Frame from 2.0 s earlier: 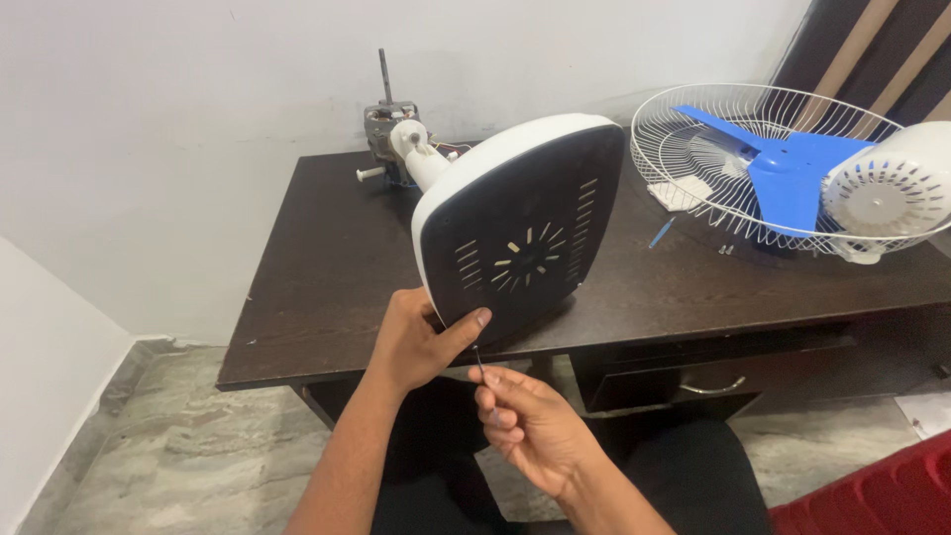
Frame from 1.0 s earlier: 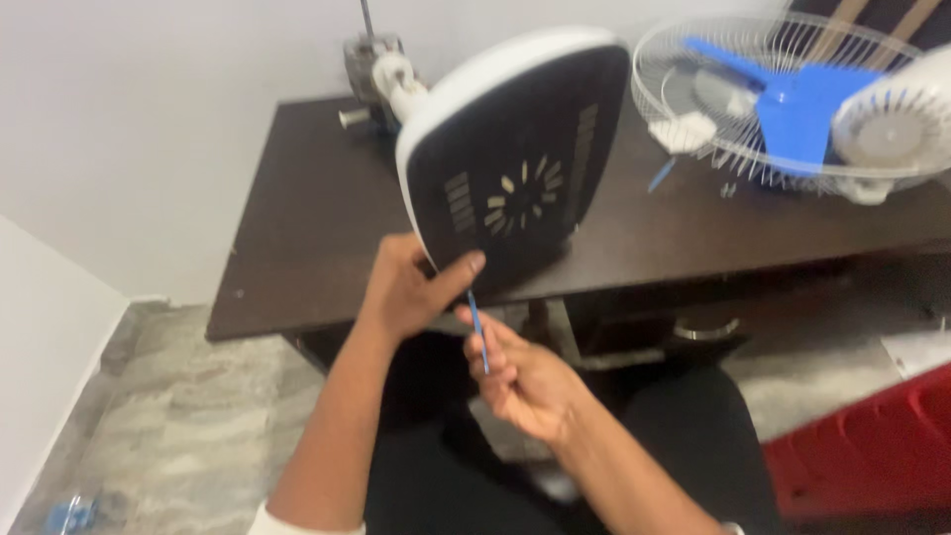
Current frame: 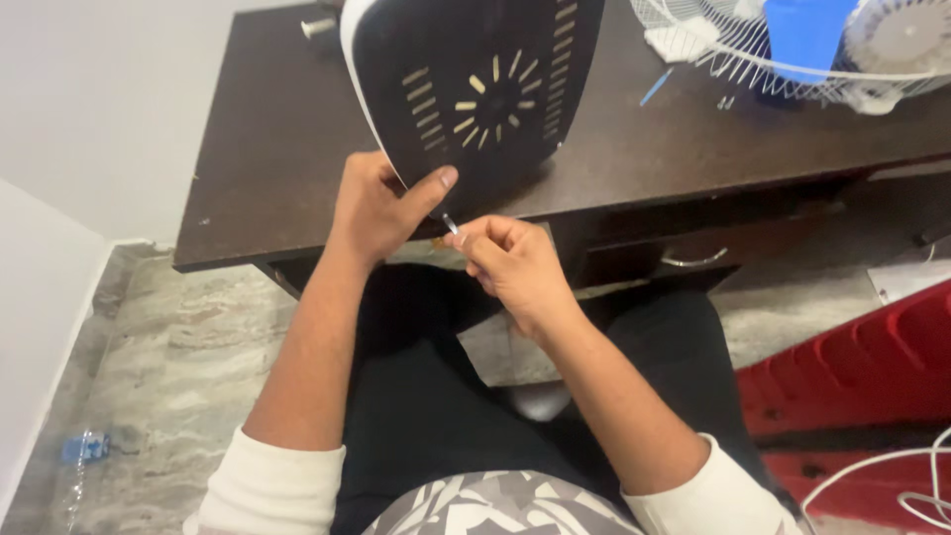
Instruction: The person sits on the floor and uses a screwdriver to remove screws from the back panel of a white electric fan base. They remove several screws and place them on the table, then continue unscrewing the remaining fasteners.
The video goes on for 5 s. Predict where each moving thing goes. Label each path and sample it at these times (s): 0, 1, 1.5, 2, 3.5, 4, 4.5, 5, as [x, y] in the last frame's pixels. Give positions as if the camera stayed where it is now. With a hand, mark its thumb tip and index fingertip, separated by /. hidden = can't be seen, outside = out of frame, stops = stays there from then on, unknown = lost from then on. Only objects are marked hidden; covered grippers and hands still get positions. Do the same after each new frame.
small blue screwdriver: [455, 232] [460, 234] [450, 227] [463, 198] [475, 204] stops
right hand: [454, 238]/[451, 247] [463, 219]/[447, 235] [455, 230]/[450, 245] [476, 208]/[482, 207] [489, 220]/[492, 215] [485, 212]/[485, 208] [477, 221]/[474, 201] [476, 212]/[482, 204]

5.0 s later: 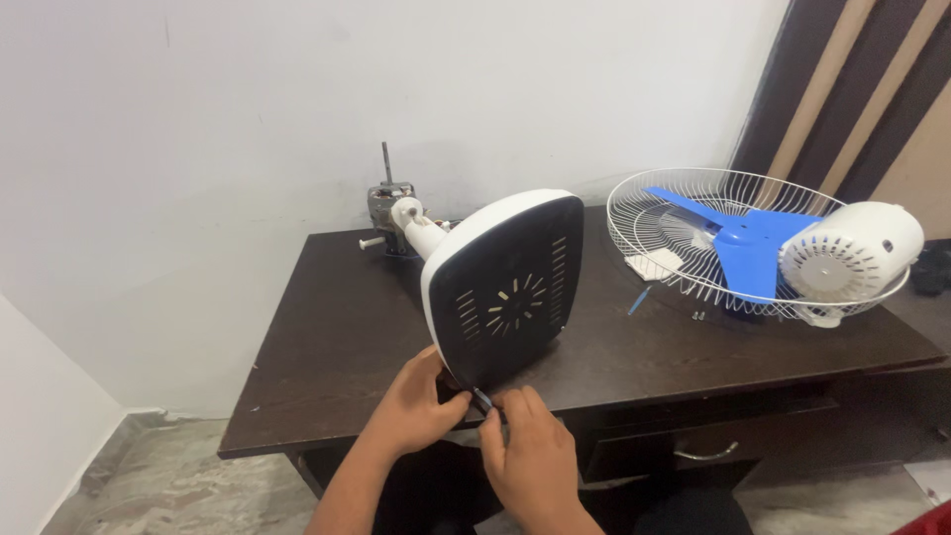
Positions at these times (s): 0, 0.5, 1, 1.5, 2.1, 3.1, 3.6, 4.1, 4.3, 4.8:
small blue screwdriver: [486, 404] [483, 404] [485, 405] [487, 406] [485, 402] [513, 394] [531, 380] [552, 371] stops
right hand: [489, 413]/[495, 405] [486, 408]/[490, 403] [490, 410]/[496, 407] [486, 410]/[492, 400] [498, 404]/[496, 406] [525, 405]/[517, 390] [516, 381]/[520, 370] [472, 392]/[486, 398] stops

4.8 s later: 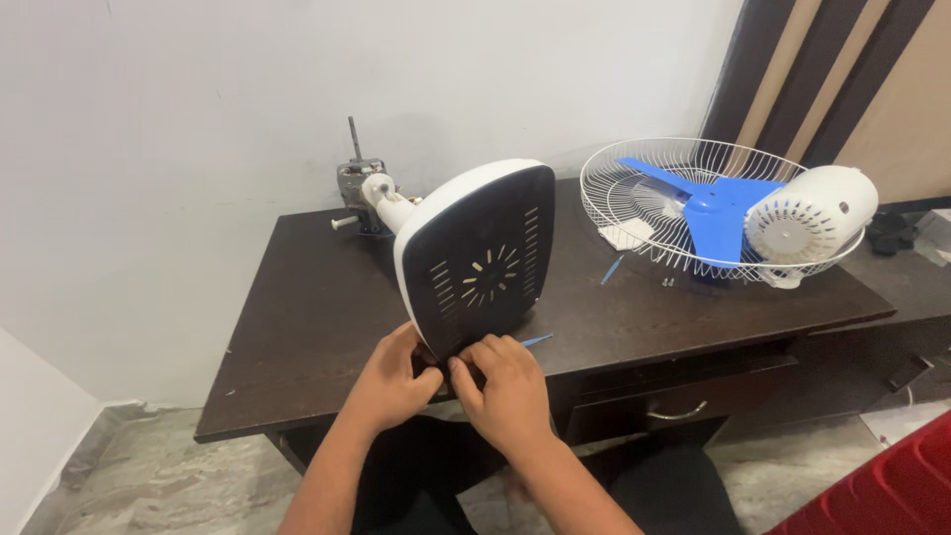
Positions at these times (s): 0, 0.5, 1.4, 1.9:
left hand: [434, 370]/[450, 342] [435, 370]/[448, 340] [459, 355]/[453, 342] [453, 352]/[451, 337]

